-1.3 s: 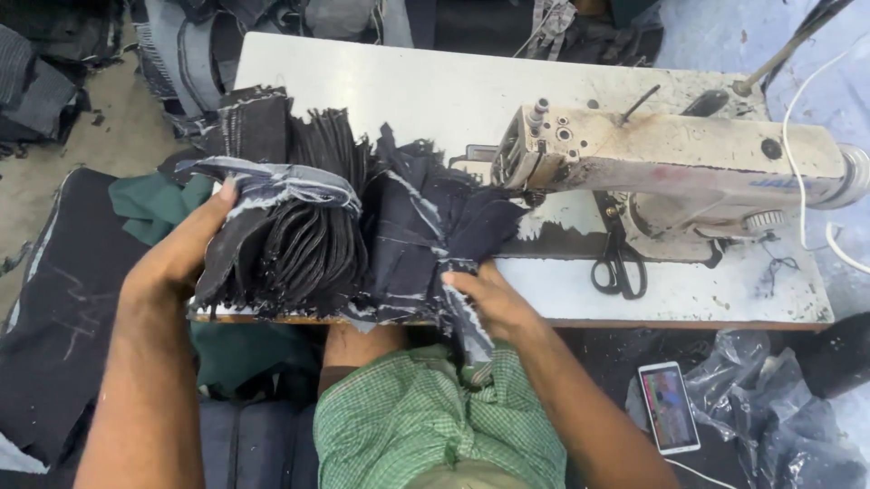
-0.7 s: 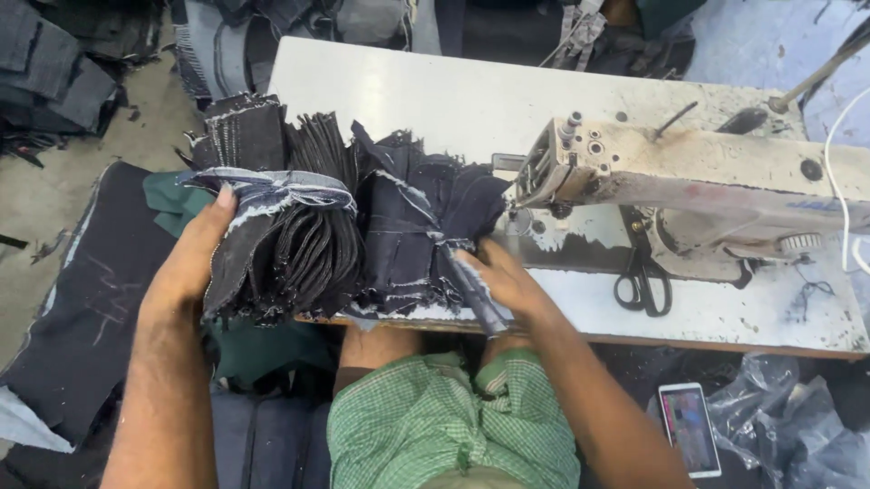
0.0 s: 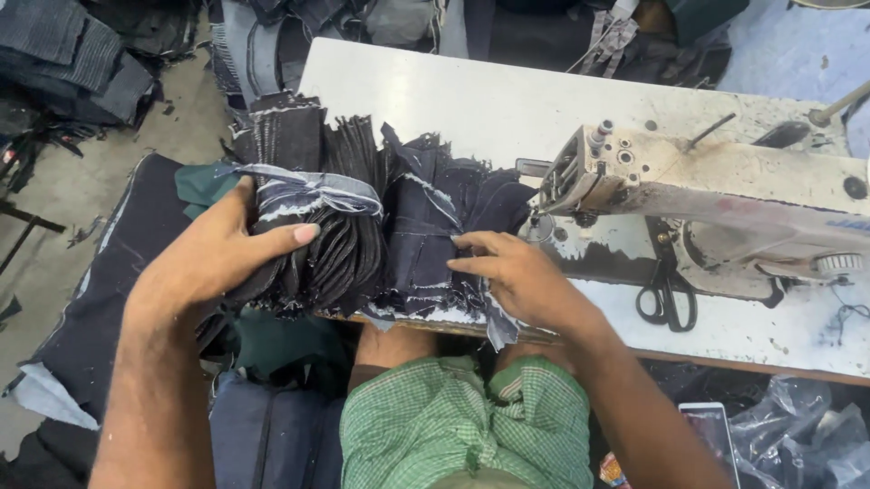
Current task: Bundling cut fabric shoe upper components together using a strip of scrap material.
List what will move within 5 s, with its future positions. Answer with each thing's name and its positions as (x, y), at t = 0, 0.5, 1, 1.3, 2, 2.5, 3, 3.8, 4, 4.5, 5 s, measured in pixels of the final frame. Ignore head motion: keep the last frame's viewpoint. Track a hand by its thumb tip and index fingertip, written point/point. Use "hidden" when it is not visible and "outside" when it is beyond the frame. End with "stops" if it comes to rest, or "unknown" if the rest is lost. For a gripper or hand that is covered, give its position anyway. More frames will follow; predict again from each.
black denim bundle tied with a strip: (307, 211) (318, 210) (322, 210) (318, 207) (326, 207) (316, 204) (337, 209) stops
navy denim bundle tied with a strip: (446, 231) (454, 239) (454, 239) (454, 239) (454, 239) (449, 233) (474, 237) (482, 235) stops
left hand: (307, 224)/(260, 183) (336, 235)/(260, 181) (331, 235)/(260, 177) (315, 213)/(241, 159) (354, 169)/(332, 166) (374, 163)/(354, 160) (473, 177)/(464, 178) (425, 177)/(415, 167) (419, 193)/(426, 190) (461, 169)/(436, 181) (433, 149)/(422, 152)
right hand: (483, 278)/(451, 262) (384, 212)/(381, 212) (392, 174)/(393, 195) (399, 158)/(395, 168) (503, 296)/(478, 279) (489, 205)/(481, 206) (465, 183)/(456, 194) (479, 167)/(450, 177) (482, 189)/(458, 195) (472, 192)/(471, 191) (483, 212)/(486, 223)

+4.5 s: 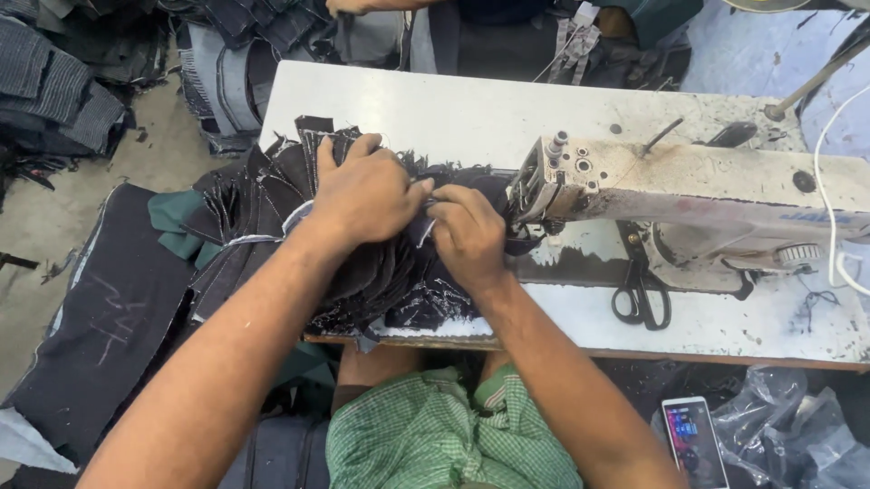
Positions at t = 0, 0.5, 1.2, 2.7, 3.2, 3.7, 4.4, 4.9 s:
left hand: (427, 185)/(405, 198) (398, 167)/(388, 170) (423, 150)/(413, 170) (471, 196)/(454, 193) (407, 206)/(398, 199) (406, 217)/(408, 214) (432, 197)/(406, 190) (399, 171)/(388, 176)
right hand: (439, 208)/(437, 207) (451, 227)/(456, 237) (461, 190)/(450, 198) (429, 219)/(429, 208) (438, 208)/(435, 186) (427, 230)/(421, 221) (425, 211)/(441, 208) (424, 249)/(436, 252)

